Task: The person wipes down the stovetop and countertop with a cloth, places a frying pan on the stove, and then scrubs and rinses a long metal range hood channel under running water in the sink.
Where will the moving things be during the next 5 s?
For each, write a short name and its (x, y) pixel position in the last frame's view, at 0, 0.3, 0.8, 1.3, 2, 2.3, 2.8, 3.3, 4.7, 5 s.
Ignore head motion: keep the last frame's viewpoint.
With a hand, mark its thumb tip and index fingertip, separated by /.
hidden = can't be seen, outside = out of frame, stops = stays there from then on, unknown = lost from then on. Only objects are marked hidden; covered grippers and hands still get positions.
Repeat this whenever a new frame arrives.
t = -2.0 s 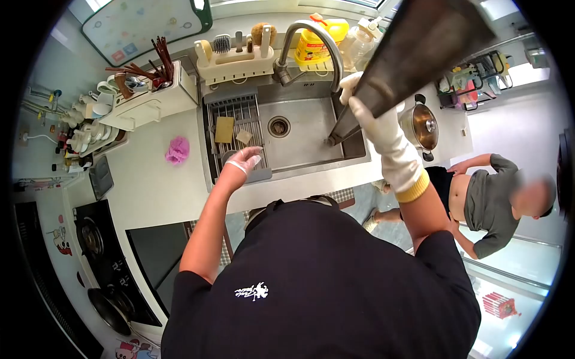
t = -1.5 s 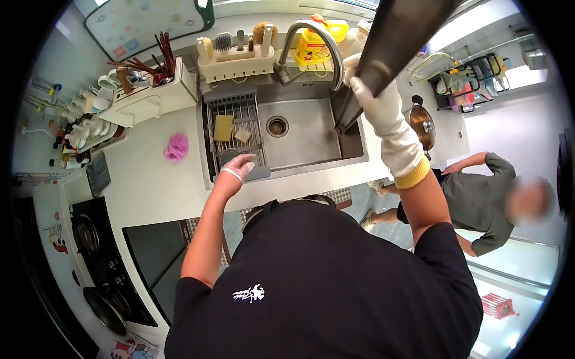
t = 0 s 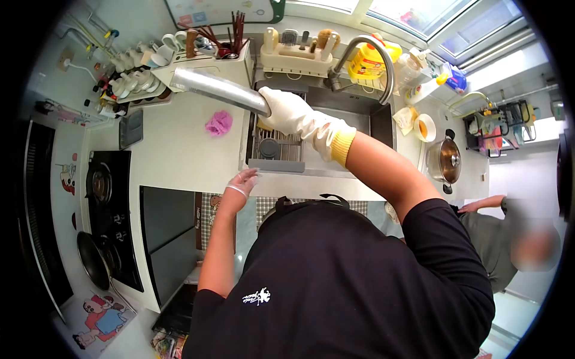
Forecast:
long metal range hood channel: (247, 100) (241, 105) (335, 56) (295, 122) (365, 85) (322, 90) (287, 91) (281, 99) (321, 79) (309, 92)
small beige scouring cloth: (287, 127) (287, 127) (287, 127) (287, 127) (287, 127) (273, 113) (210, 53) (228, 55) (292, 148) (276, 130)
left hand: (255, 176)/(257, 168) (261, 177)/(261, 169) (270, 171)/(272, 163) (233, 136)/(230, 122) (278, 121)/(278, 105) (293, 115)/(291, 102) (210, 66)/(204, 48) (232, 85)/(238, 58) (276, 145)/(272, 133) (288, 147)/(288, 145)
right hand: (265, 112)/(265, 99) (262, 119)/(259, 103) (332, 95)/(331, 74) (312, 138)/(312, 112) (368, 109)/(384, 73) (336, 110)/(345, 71) (303, 111)/(306, 74) (292, 113)/(296, 86) (329, 104)/(339, 68) (324, 114)/(326, 75)

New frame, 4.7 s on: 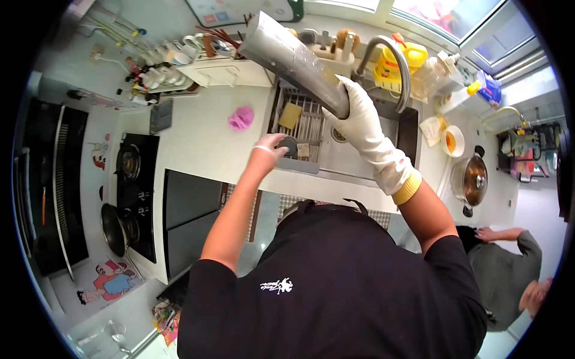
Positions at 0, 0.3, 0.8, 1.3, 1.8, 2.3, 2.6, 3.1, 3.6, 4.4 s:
long metal range hood channel: (319, 85) (308, 98) (296, 91) (293, 102) (293, 110) (283, 122) (282, 122) (281, 127) (280, 111) (313, 87)
small beige scouring cloth: (303, 150) (281, 133) (212, 82) (215, 64) (189, 42) (226, 89) (209, 83) (211, 79) (297, 113) (343, 117)
left hand: (286, 146)/(284, 134) (306, 147)/(307, 145) (213, 82)/(210, 76) (220, 47)/(216, 51) (198, 45)/(194, 40) (240, 108)/(246, 92) (209, 99)/(223, 85) (209, 86)/(220, 75) (290, 132)/(301, 118) (349, 132)/(352, 120)
right hand: (328, 111)/(338, 74) (323, 121)/(325, 81) (312, 110)/(315, 76) (311, 118)/(310, 93) (308, 125)/(307, 97) (296, 132)/(296, 108) (298, 131)/(296, 107) (300, 136)/(297, 111) (303, 129)/(305, 102) (329, 107)/(341, 72)

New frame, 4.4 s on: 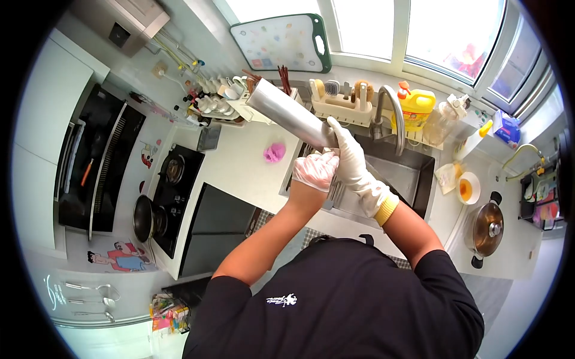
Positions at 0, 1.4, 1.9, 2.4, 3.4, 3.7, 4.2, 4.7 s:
long metal range hood channel: (313, 129) (318, 146) (333, 144) (314, 172) (288, 162) (309, 170) (306, 167) (319, 173)
small beige scouring cloth: (331, 153) (355, 160) (367, 204) (384, 185) (299, 147) (342, 180) (328, 165) (341, 173)
left hand: (335, 165)/(338, 156) (329, 149)/(327, 146) (328, 137)/(324, 135) (298, 171)/(294, 164) (300, 169)/(302, 166) stops
right hand: (327, 146)/(332, 117) (359, 152)/(355, 139) (367, 202)/(365, 194) (388, 187)/(382, 183) (303, 155)/(301, 150) (344, 187)/(338, 176) (325, 171)/(321, 163) (346, 182)/(342, 167)

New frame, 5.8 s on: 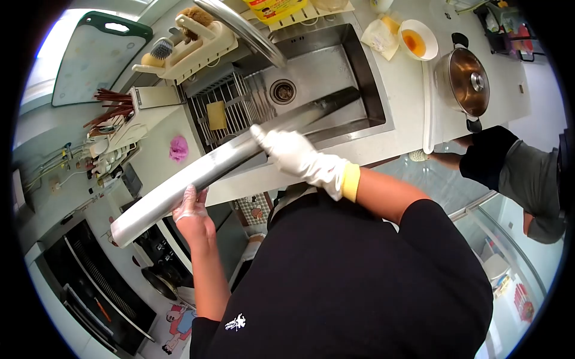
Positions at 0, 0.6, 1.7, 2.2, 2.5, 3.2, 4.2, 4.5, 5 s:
long metal range hood channel: (235, 153) (249, 142) (247, 169) (242, 180) (245, 179) (247, 177) (227, 177) (223, 176) (222, 174)
small beige scouring cloth: (257, 133) (304, 97) (287, 42) (293, 74) (306, 81) (281, 38) outside outside outside
left hand: (191, 185)/(184, 180) (189, 197)/(183, 192) (212, 203)/(204, 198) (216, 207)/(209, 201) (216, 206)/(208, 203) (217, 207)/(211, 203) (208, 194)/(202, 189) (206, 192)/(200, 186) (205, 190)/(200, 184)
right hand: (270, 142)/(255, 126) (311, 99)/(304, 95) (283, 34)/(270, 17) (293, 69)/(287, 70) (302, 73)/(296, 77) (275, 32)/(264, 32) outside outside outside

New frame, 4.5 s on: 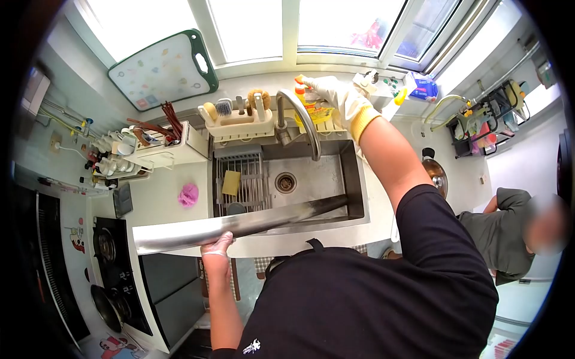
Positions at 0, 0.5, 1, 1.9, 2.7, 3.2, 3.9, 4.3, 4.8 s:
long metal range hood channel: (248, 223) (248, 222) (240, 217) (241, 213) (256, 218) (255, 219) (259, 220) (219, 207) (208, 183)
small beige scouring cloth: (313, 94) (318, 103) (269, 206) (320, 210) (299, 210) hidden hidden (281, 211) (186, 160)
left hand: (229, 231)/(225, 225) (229, 229)/(225, 224) (222, 222)/(220, 218) (219, 214)/(217, 210) (217, 222)/(213, 216) (213, 223)/(211, 219) (212, 222)/(209, 219) (217, 209)/(219, 210) (243, 190)/(245, 182)
right hand: (299, 74)/(303, 89) (312, 82)/(313, 97) (279, 207)/(267, 198) (321, 211)/(318, 207) (306, 212)/(304, 212) (350, 210)/(350, 212) (341, 214)/(341, 213) (286, 213)/(283, 211) (195, 159)/(188, 158)

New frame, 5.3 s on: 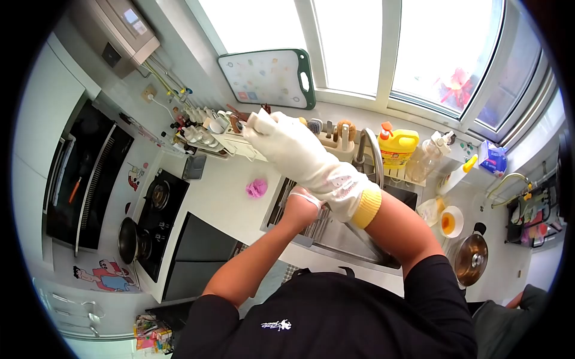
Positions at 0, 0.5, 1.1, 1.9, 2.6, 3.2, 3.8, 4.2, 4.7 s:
long metal range hood channel: (346, 226) (305, 185) (302, 198) (295, 219) (311, 223) (320, 219) (317, 240) (311, 240) (307, 241)
small beige scouring cloth: (252, 124) (289, 149) (336, 215) (383, 187) (380, 215) (374, 215) (386, 216) (379, 220) (382, 215)
left hand: (325, 193)/(323, 189) (321, 198)/(319, 192) (303, 203)/(304, 198) (266, 208)/(266, 208) (278, 226)/(279, 223) (298, 229)/(296, 221) (274, 253)/(273, 245) (262, 252)/(261, 245) (258, 254)/(255, 246)
right hand: (270, 149)/(258, 140) (292, 144)/(288, 143) (340, 220)/(337, 219) (385, 192)/(379, 176) (382, 211)/(383, 205) (372, 213)/(370, 210) (387, 218)/(385, 213) (379, 223)/(376, 217) (381, 214)/(379, 212)

